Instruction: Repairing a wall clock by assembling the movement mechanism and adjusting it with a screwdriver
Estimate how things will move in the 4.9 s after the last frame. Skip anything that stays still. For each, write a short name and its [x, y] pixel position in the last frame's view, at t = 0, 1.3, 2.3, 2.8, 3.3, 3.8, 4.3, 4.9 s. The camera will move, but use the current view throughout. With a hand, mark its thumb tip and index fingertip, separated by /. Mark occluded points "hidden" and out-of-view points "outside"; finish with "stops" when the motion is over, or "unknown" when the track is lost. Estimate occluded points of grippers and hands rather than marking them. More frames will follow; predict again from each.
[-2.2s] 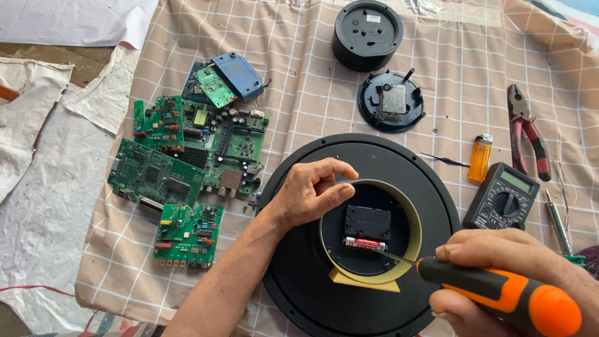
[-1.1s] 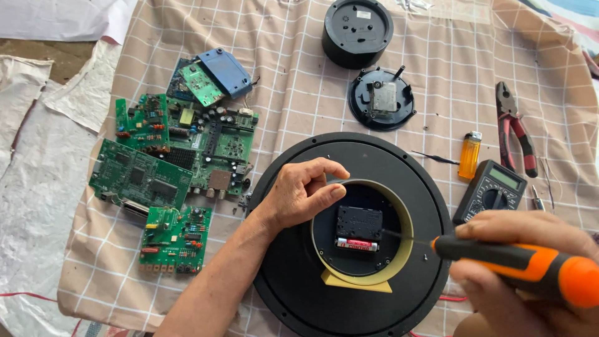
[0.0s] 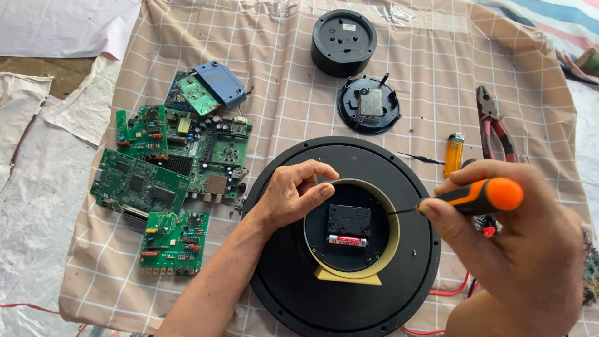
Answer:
orange and black screwdriver: [459, 200] [391, 228] [381, 240] [379, 225] [380, 222] [404, 202] [387, 221] [448, 194]
right hand: [424, 212]/[467, 181] [365, 245]/[396, 205] [359, 255]/[378, 220] [356, 235]/[384, 202] [356, 232]/[381, 203] [380, 203]/[412, 180] [365, 226]/[393, 195] [424, 188]/[462, 166]

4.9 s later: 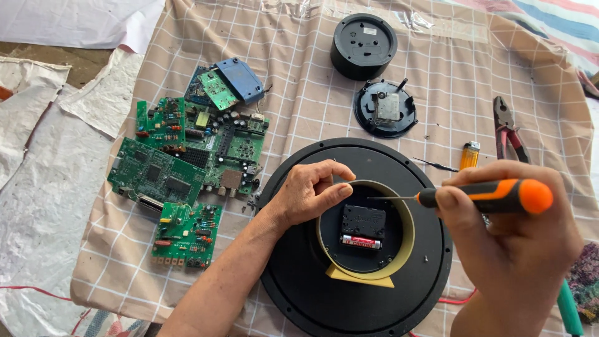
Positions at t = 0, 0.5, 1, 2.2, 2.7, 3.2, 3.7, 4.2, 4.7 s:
orange and black screwdriver: [470, 197] [475, 195] [495, 207] [418, 255] [399, 246] [402, 241] [413, 236] [405, 227] [422, 223]
right hand: [446, 190]/[486, 170] [447, 192]/[489, 173] [471, 211]/[509, 181] [391, 265]/[411, 239] [375, 263]/[395, 227] [377, 255]/[402, 222] [387, 248]/[418, 214] [382, 238]/[410, 211] [394, 231]/[430, 198]

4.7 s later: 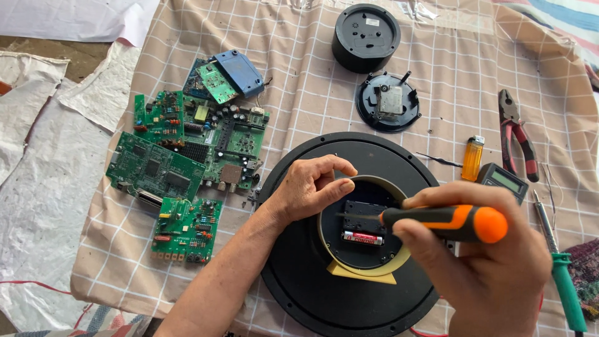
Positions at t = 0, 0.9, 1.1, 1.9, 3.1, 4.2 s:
orange and black screwdriver: [429, 220] [464, 196] [490, 208] [493, 221] [481, 263] [413, 252]
right hand: [400, 228]/[438, 194] [433, 200]/[471, 175] [463, 209]/[503, 180] [460, 230]/[499, 194] [446, 272]/[485, 231] [386, 264]/[412, 230]

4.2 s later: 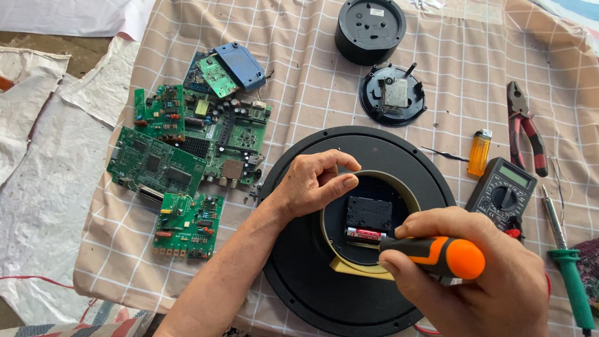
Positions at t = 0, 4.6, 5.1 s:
small round yellow clock: [369, 221] [469, 80] [488, 78]
left hand: [354, 183]/[355, 172] [461, 106]/[455, 90] [489, 163]/[495, 136]

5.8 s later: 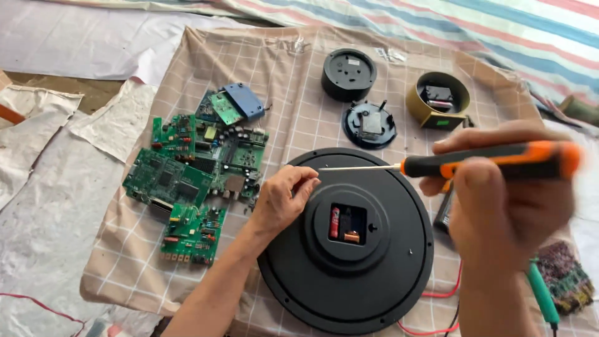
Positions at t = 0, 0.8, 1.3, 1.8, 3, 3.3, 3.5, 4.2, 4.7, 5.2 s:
orange and black screwdriver: [449, 165] [453, 179] [455, 181] [460, 185] [449, 210] [443, 211] [440, 205] [448, 203] stops
left hand: [315, 186]/[315, 178] [317, 179]/[318, 174] [328, 163]/[327, 162] [312, 161]/[310, 164] [333, 182]/[332, 178] [332, 180]/[332, 178] [332, 180]/[331, 178] [347, 218]/[344, 215] [347, 222]/[344, 219] [348, 223]/[344, 218]
right hand: [475, 170]/[487, 138] [493, 168]/[484, 173] [494, 167]/[490, 173] [501, 170]/[497, 176] [483, 195]/[478, 195] [468, 197]/[468, 196] [437, 198]/[451, 186] [438, 198]/[448, 193] [432, 198]/[441, 192] [437, 196]/[446, 191]

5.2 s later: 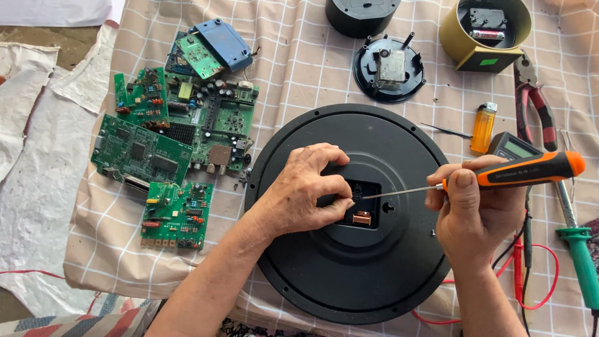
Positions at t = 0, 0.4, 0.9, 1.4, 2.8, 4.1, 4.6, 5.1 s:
right hand: [462, 173]/[476, 166] [458, 175]/[470, 166] [473, 168]/[481, 163] [471, 170]/[478, 164] [460, 168]/[467, 164] [468, 165]/[473, 163] [453, 171]/[456, 166] [457, 171]/[461, 165]

